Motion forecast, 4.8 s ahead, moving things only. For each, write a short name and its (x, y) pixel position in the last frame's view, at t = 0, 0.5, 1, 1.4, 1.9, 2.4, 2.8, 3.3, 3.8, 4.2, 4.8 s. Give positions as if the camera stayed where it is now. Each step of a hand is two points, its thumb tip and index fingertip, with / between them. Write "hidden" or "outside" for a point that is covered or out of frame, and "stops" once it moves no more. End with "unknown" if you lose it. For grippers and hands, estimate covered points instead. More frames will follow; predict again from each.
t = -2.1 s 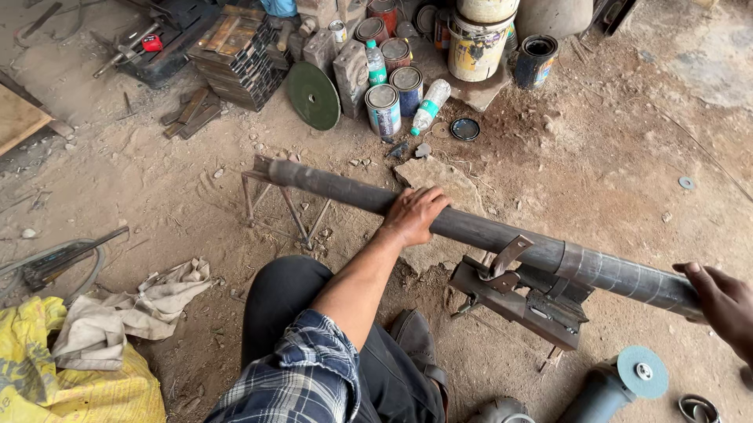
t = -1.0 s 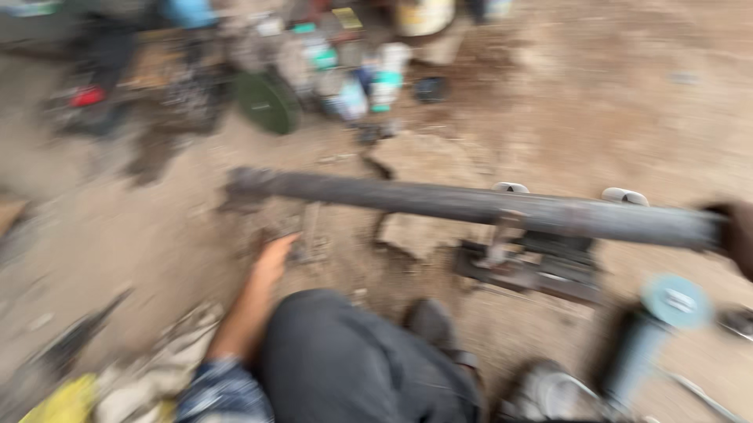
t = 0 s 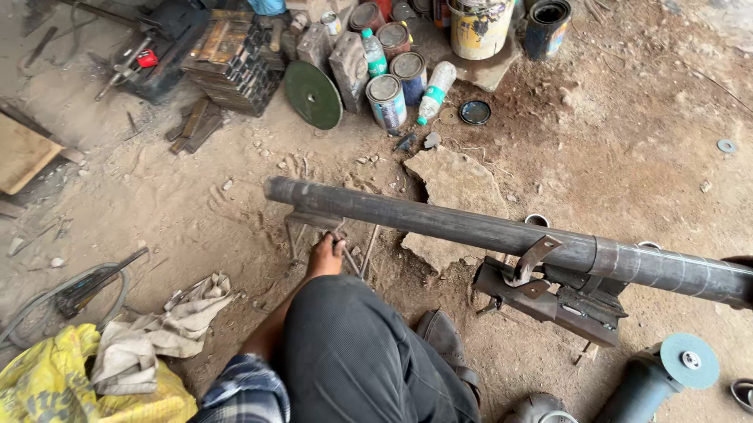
long dark steel pipe: (506, 236) (476, 229) (447, 219) (442, 218) (446, 220) (448, 222) (451, 220) (449, 221) (447, 221) (445, 222) (442, 218)
rusty metal rod stand: (327, 241) (363, 230) stops
left hand: (341, 242)/(339, 244) (395, 198)/(401, 174) (448, 239)/(471, 202) (451, 241)/(475, 205) (456, 248)/(477, 205) (455, 243)/(477, 206) (457, 242)/(478, 207) (456, 244)/(475, 208) (451, 240)/(470, 209) (446, 245)/(464, 215) (453, 245)/(467, 211)
right hand: (671, 305)/(652, 301) outside/(732, 259) (746, 250)/(719, 243) (605, 278)/(622, 221) (581, 270)/(590, 232) (581, 270)/(585, 232) (587, 271)/(590, 238) (582, 269)/(590, 242) (680, 286)/(707, 214) (701, 298)/(715, 243) (610, 281)/(617, 231)

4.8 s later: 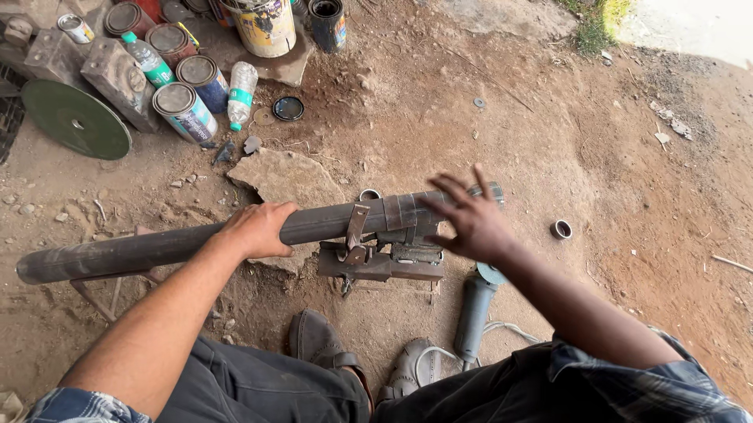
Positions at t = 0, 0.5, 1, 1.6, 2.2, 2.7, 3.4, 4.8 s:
right hand: (425, 242)/(418, 196) (401, 247)/(392, 208) (409, 236)/(403, 206) (386, 238)/(378, 193) (391, 234)/(387, 199) (388, 251)/(378, 173) (393, 235)/(385, 190) (389, 227)/(393, 197)

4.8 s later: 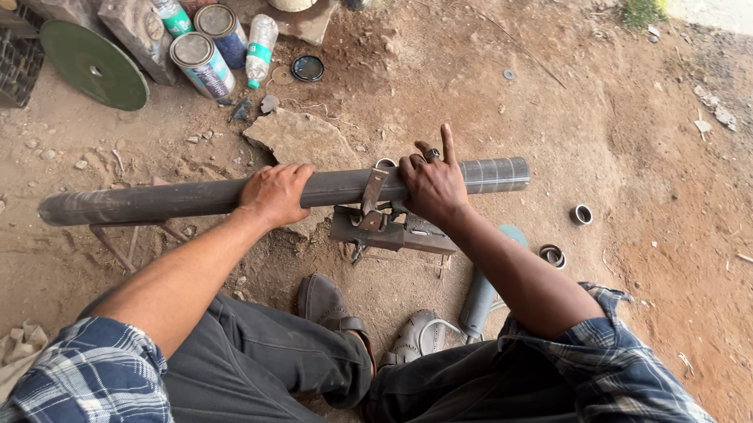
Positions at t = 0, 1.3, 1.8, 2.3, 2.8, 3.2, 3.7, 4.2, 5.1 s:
long dark steel pipe: (288, 190) (286, 194) (290, 193) (292, 189) (289, 194) (287, 193) (362, 185) (353, 191) (317, 201)
left hand: (305, 215)/(307, 172) (305, 218)/(306, 174) (306, 216)/(308, 164) (303, 216)/(308, 171) (285, 224)/(300, 178) (280, 211)/(301, 168) (309, 216)/(321, 169) (205, 153)/(173, 148) (168, 182)/(163, 178)
right hand: (405, 199)/(411, 169) (450, 204)/(451, 123) (467, 185)/(466, 122) (526, 172)/(519, 161) (514, 171)/(508, 159) (514, 196)/(513, 164) (541, 187)/(542, 161) (542, 193)/(546, 163) (525, 204)/(527, 177)

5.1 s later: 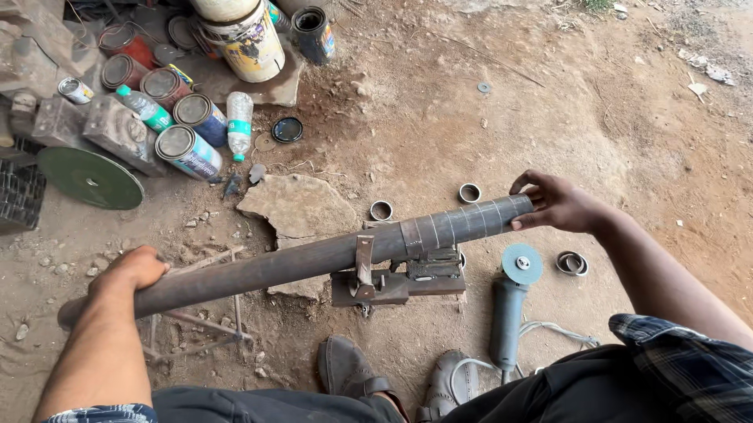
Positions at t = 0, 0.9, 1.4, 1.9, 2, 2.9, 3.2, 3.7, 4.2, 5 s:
long dark steel pipe: (306, 260) (290, 250) (283, 250) (274, 252) (278, 253) stops
left hand: (160, 267)/(155, 263) (189, 229)/(171, 232) (286, 282)/(285, 235) (277, 276)/(280, 239) (277, 276)/(280, 238) (278, 277)/(284, 238) (280, 276)/(285, 236) (281, 277)/(284, 231) (278, 276)/(283, 236) (277, 278)/(282, 237)
right hand: (511, 227)/(508, 198) (506, 241)/(506, 208) (498, 237)/(499, 206) (403, 269)/(385, 212) (402, 265)/(386, 218) (420, 239)/(419, 218) (436, 305)/(426, 285) (424, 265)/(437, 275) (424, 266)/(427, 269) (423, 268)/(429, 274)

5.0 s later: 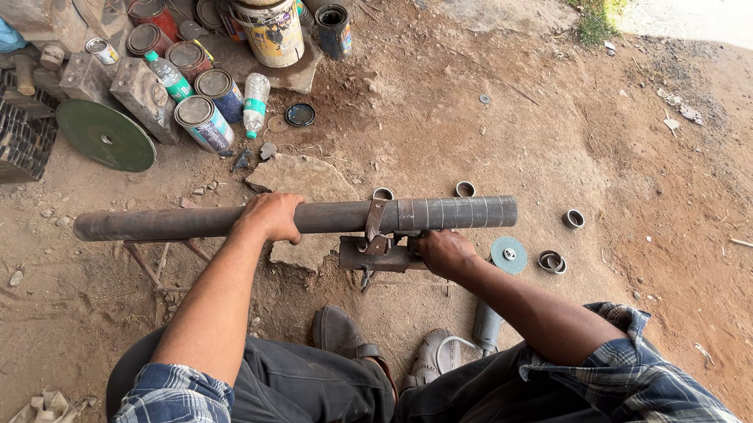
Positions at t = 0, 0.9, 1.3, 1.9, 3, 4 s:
small white chalk piece: hidden hidden hidden (433, 206) (408, 202) (412, 205)
left hand: (293, 243)/(300, 207) (294, 237)/(299, 205) (299, 243)/(300, 207) (310, 240)/(314, 207) (327, 242)/(328, 209) (327, 240)/(333, 205)
right hand: (428, 249)/(432, 256) (435, 267)/(438, 263) (440, 233)/(434, 223) (438, 204)/(430, 197) (413, 206)/(415, 201) (414, 203)/(414, 203)

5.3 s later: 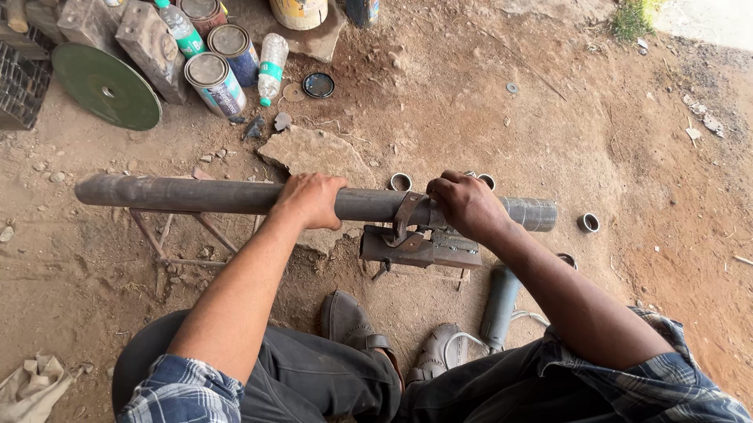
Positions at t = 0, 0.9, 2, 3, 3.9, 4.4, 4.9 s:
right hand: (433, 197)/(430, 190) (433, 199)/(434, 191) (429, 214)/(429, 210) (429, 199)/(431, 195) stops

